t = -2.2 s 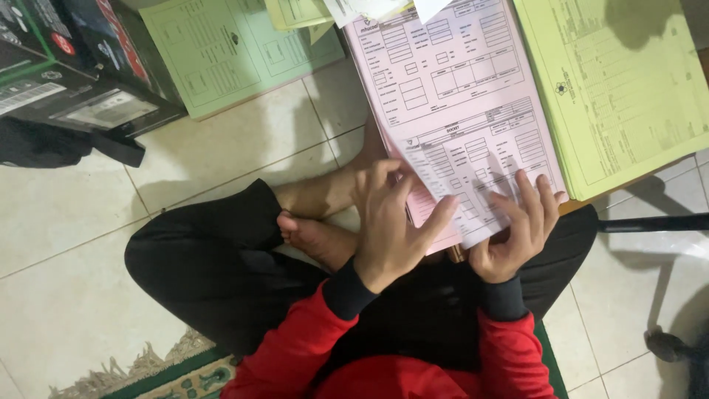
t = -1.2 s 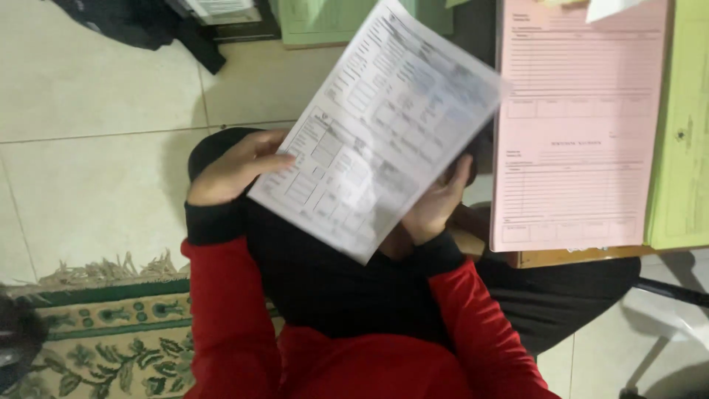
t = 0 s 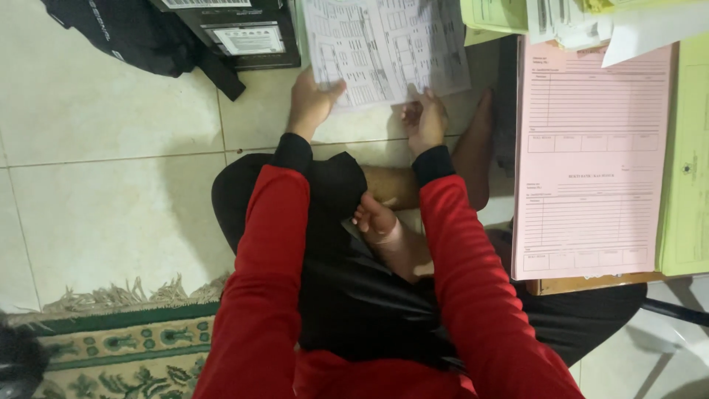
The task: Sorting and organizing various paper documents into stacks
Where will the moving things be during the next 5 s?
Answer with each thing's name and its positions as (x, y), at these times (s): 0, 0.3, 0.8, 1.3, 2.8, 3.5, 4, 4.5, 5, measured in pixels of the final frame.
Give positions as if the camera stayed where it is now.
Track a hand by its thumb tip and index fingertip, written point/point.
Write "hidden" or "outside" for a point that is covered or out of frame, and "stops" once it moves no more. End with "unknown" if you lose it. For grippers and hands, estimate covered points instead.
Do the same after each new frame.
pale lilac printed form: (384, 44) (391, 34) (384, 33) (383, 32) (377, 28) stops
yellow printed form: (689, 161) (689, 161) (689, 161) (689, 161) (689, 161) (689, 161) (689, 161) (689, 161) (693, 191)
left hand: (343, 83)/(337, 65) (333, 63)/(296, 58) (343, 87)/(345, 62) (353, 99)/(359, 80) (355, 82)/(345, 78) (376, 101)/(365, 96) (429, 182)/(410, 182) (445, 204)/(437, 199) (429, 209)/(442, 201)
right hand: (415, 93)/(425, 85) (415, 91)/(417, 77) (413, 77)/(405, 66) (417, 79)/(407, 68) (436, 60)/(429, 71) (370, 256)/(372, 244) outside outside outside

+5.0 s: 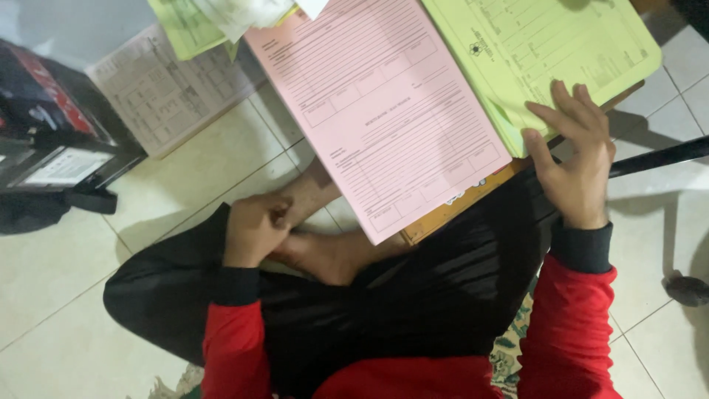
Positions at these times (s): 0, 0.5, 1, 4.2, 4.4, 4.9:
yellow printed form: (543, 50) (555, 48) (531, 34) (295, 142) (279, 140) (204, 122)
left hand: (281, 219)/(290, 205) (357, 249)/(335, 232) (367, 280)/(351, 254) (155, 195)/(105, 188) (128, 200)/(73, 190) (102, 154)/(51, 125)
right hand: (527, 130)/(533, 106) (535, 139)/(538, 113) (583, 102)/(578, 92) (441, 331)/(442, 329) (301, 331)/(290, 302) (217, 171)/(233, 162)

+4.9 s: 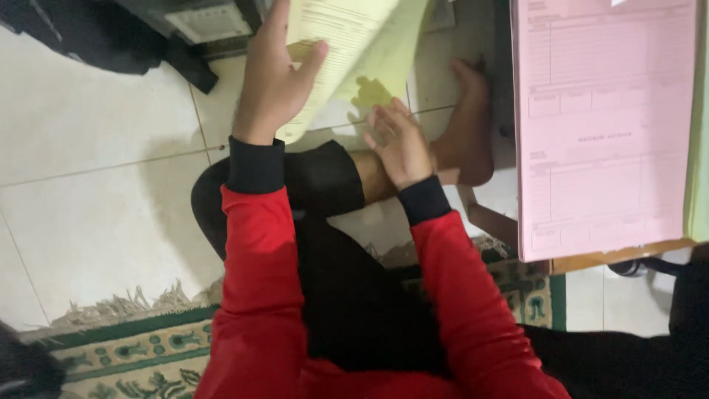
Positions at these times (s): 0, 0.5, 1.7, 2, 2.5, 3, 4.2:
yellow printed form: (354, 44) (337, 23) outside outside outside outside (352, 1)
left hand: (323, 38)/outside (325, 1)/outside (303, 50)/(295, 56) (306, 48)/(304, 59) (311, 56)/(310, 64) (303, 40)/(312, 58) (432, 70)/(403, 41)
right hand: (385, 110)/(396, 107) (371, 53)/(347, 45) (392, 30)/(396, 49) (401, 20)/(404, 35) (419, 26)/(423, 32) (400, 33)/(438, 34) (669, 249)/(667, 208)

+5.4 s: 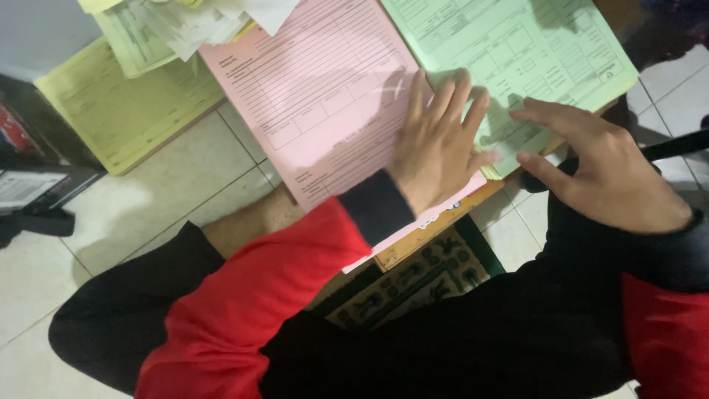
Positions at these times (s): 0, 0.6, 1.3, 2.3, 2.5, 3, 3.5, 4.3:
pink lined voucher form: (332, 111) (332, 111) (349, 126) (294, 172) (241, 195) (149, 267) (153, 210) (175, 129)
left hand: (499, 157)/(483, 90) (368, 211)/(366, 148) (355, 188)/(351, 170) (237, 245)/(217, 219) (182, 266)/(172, 243) (76, 291)/(60, 261) (16, 239)/outside (102, 200)/(83, 185)
right hand: (522, 161)/(514, 110) (452, 197)/(439, 161) (444, 192)/(450, 148) (385, 233)/(393, 201) (336, 257)/(332, 233) (213, 289)/(214, 252) (193, 183)/(188, 180) (216, 106)/(221, 99)

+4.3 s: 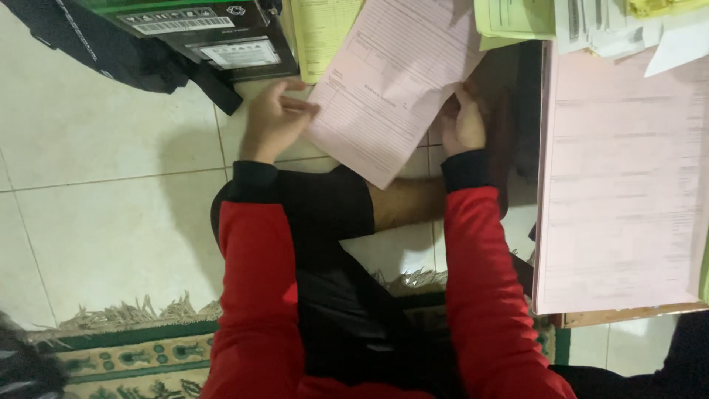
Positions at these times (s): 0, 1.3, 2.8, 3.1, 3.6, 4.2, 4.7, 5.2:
pink lined voucher form: (397, 78) (389, 36) (388, 31) (388, 28) (387, 27) (386, 25) (386, 26) (382, 14)
left hand: (321, 115)/(305, 89) (314, 83)/(316, 82) (313, 70)/(327, 85) (313, 74)/(333, 84) (336, 69)/(351, 84) (325, 54)/(330, 67) (371, 103)/(367, 63) (361, 106)/(367, 68)
right hand: (453, 81)/(456, 75) (402, 74)/(408, 75) (457, 92)/(462, 67) (463, 75)/(464, 53) (471, 52)/(467, 42) (474, 58)/(449, 44) (457, 77)/(445, 62) (375, 71)/(378, 45)

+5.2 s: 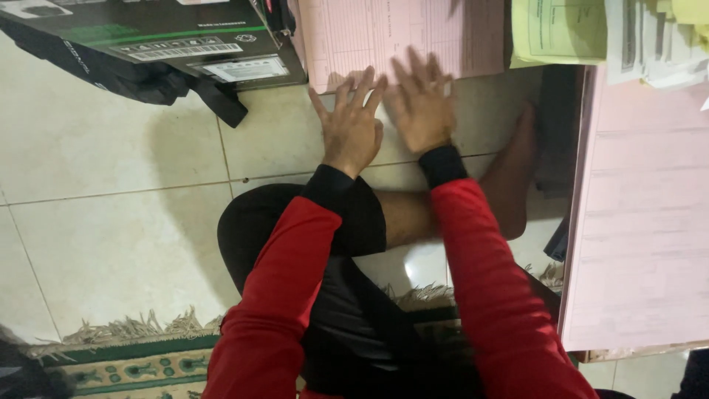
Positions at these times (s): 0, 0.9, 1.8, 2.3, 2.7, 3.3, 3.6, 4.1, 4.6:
left hand: (376, 122)/(383, 82) (372, 121)/(380, 76) (394, 72)/(391, 22) (408, 89)/(393, 22) (425, 61)/(403, 36) outside outside outside outside
right hand: (392, 88)/(395, 57) (377, 52)/(389, 10) (411, 104)/(423, 56) (411, 126)/(430, 83) (376, 360)/(368, 307) outside outside outside outside

